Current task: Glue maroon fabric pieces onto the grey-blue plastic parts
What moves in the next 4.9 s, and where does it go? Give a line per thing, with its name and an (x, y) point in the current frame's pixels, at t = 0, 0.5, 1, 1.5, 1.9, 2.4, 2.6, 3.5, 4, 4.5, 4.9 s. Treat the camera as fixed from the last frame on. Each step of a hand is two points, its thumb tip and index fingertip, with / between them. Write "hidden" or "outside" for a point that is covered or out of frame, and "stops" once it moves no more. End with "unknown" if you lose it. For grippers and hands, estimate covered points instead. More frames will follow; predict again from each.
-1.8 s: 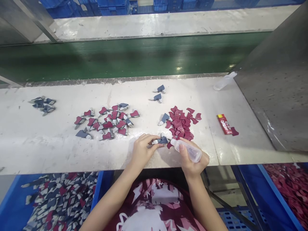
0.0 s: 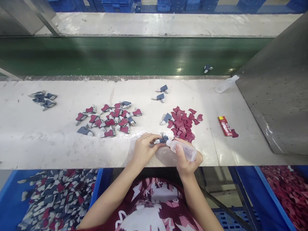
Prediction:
translucent glue bottle: (184, 150) (185, 149) (224, 137) (221, 129) (224, 130) stops
grey-blue plastic part: (163, 139) (162, 139) (160, 139) (160, 137) (160, 137) (160, 137) (160, 137) (163, 141) (166, 143) (167, 142) (169, 143)
grey-blue plastic part: (207, 69) (207, 69) (207, 69) (207, 69) (171, 62) (166, 101) (161, 106) stops
maroon fabric piece: hidden hidden hidden hidden hidden hidden hidden (174, 145) (167, 145) (169, 145) (170, 147)
left hand: (164, 143)/(162, 138) (163, 143)/(162, 138) (160, 139)/(158, 126) (167, 71)/(160, 72) (161, 69)/(159, 70) (162, 100)/(160, 100) (160, 112)/(158, 108) (160, 144)/(160, 136) (162, 147)/(163, 138) (165, 147)/(165, 139) (168, 146)/(167, 140)
right hand: (176, 146)/(175, 140) (177, 145)/(176, 140) (219, 133)/(227, 131) (218, 128)/(245, 126) (197, 139)/(197, 132) (192, 143)/(189, 134) (195, 140)/(191, 134) (180, 143)/(173, 137) (171, 148)/(172, 145) (171, 148)/(171, 146) (176, 146)/(174, 136)

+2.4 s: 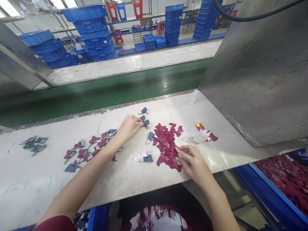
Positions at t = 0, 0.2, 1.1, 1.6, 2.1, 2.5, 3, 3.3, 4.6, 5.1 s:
grey-blue plastic part: (147, 158) (147, 158) (147, 162) (148, 164) (147, 163) (148, 164) (148, 166) stops
maroon fabric piece: hidden hidden (156, 164) (150, 165) (150, 165) (151, 167) (152, 169) (153, 168) (152, 172) (150, 171)
left hand: (143, 122)/(142, 122) (142, 134)/(141, 130) (145, 165)/(145, 157) (146, 168)/(146, 158) (147, 168)/(147, 160) (148, 167)/(148, 160) (150, 172)/(150, 164) (148, 171)/(148, 164) (149, 175)/(149, 166) (150, 176)/(150, 165)
right hand: (178, 156)/(173, 148) (179, 154)/(174, 148) (160, 161)/(154, 156) (151, 167)/(155, 164) (152, 168)/(153, 166) (155, 164)/(154, 155) (156, 165)/(151, 163) (154, 168)/(151, 162) (155, 169)/(151, 163) (152, 167)/(152, 166)

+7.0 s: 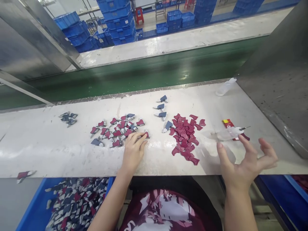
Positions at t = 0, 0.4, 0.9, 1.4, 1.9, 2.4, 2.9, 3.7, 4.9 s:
translucent glue bottle: (229, 133) (230, 134) (240, 159) (187, 154) (183, 152) (186, 151) (190, 155) (180, 152) hidden
grey-blue plastic part: (168, 126) (168, 126) (163, 131) (163, 148) stops
left hand: (145, 140)/(148, 135) (152, 137)/(151, 132) (158, 130)/(162, 127) (165, 151)/(162, 147) stops
right hand: (215, 144)/(233, 136) (208, 142)/(217, 132) (215, 147)/(236, 146) (178, 150)/(182, 146) (176, 149)/(180, 146) (180, 148)/(182, 145) (184, 150)/(185, 149) (175, 149)/(177, 147) unknown

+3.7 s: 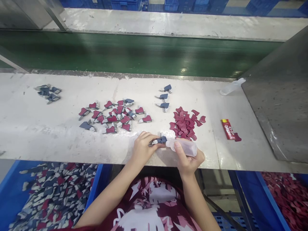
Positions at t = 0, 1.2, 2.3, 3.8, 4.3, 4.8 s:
translucent glue bottle: (184, 147) hidden (218, 136) stops
grey-blue plastic part: (161, 140) (161, 139) (159, 134) (161, 134) (164, 136) (164, 138)
maroon fabric piece: hidden hidden (182, 134) (165, 135) (166, 138) (167, 141)
left hand: (163, 144)/(161, 139) (163, 145)/(160, 139) (157, 136)/(156, 130) (162, 138)/(158, 130) (162, 140)/(162, 132) (163, 142)/(162, 134)

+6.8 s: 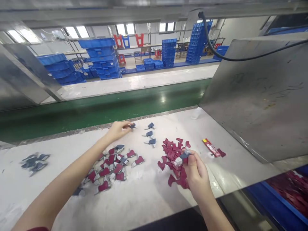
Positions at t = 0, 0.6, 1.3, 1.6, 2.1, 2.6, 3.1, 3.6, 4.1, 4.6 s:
translucent glue bottle: (205, 158) (205, 158) (205, 158) (205, 158) (205, 158) (205, 158) (205, 158) (211, 165) (186, 183) (182, 180)
grey-blue plastic part: (183, 157) (173, 172) (170, 189) (169, 188) (169, 187) (164, 183) (104, 165) hidden hidden hidden
grey-blue plastic part: (132, 126) (158, 159) (158, 159) (158, 159) (158, 159) (158, 159) (158, 159) (155, 157) (159, 184) (157, 179)
maroon fabric piece: (185, 161) (175, 173) (171, 187) (172, 186) (171, 186) (167, 184) hidden hidden hidden hidden
left hand: (131, 129)/(132, 125) (176, 183)/(177, 167) (178, 195)/(178, 192) (177, 194)/(177, 192) (169, 190)/(169, 184) (165, 187)/(165, 181) (118, 162)/(116, 156) (152, 161)/(155, 156) (159, 186)/(158, 179) (158, 183)/(156, 178)
right hand: (189, 154)/(181, 154) (180, 166)/(175, 169) (173, 194)/(173, 190) (172, 194)/(174, 188) (170, 194)/(173, 190) (169, 185)/(164, 177) (204, 169)/(205, 162) (194, 170)/(208, 157) (177, 180)/(177, 174) (173, 177)/(173, 173)

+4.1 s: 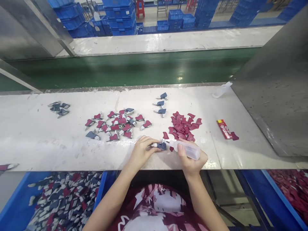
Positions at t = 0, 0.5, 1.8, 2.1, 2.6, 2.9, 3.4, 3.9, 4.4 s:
translucent glue bottle: (187, 150) (183, 147) (185, 150) (179, 150) (177, 148) (179, 148) (213, 130) (215, 133) (215, 133)
grey-blue plastic part: (161, 146) (159, 142) (159, 143) (159, 143) (158, 143) (159, 143) (156, 139) (154, 136) (156, 136)
left hand: (160, 147)/(160, 142) (160, 145)/(159, 141) (160, 146)/(159, 142) (159, 146)/(159, 142) (160, 146)/(159, 142) (160, 146)/(160, 142) (156, 142)/(155, 139) (153, 139)/(151, 136) (154, 138)/(153, 132)
right hand: (178, 145)/(180, 141) (175, 143)/(177, 140) (178, 145)/(177, 144) (172, 145)/(172, 143) (170, 143)/(170, 141) (172, 144)/(172, 141) (206, 130)/(225, 132) (186, 134)/(190, 129) (191, 130)/(188, 129)

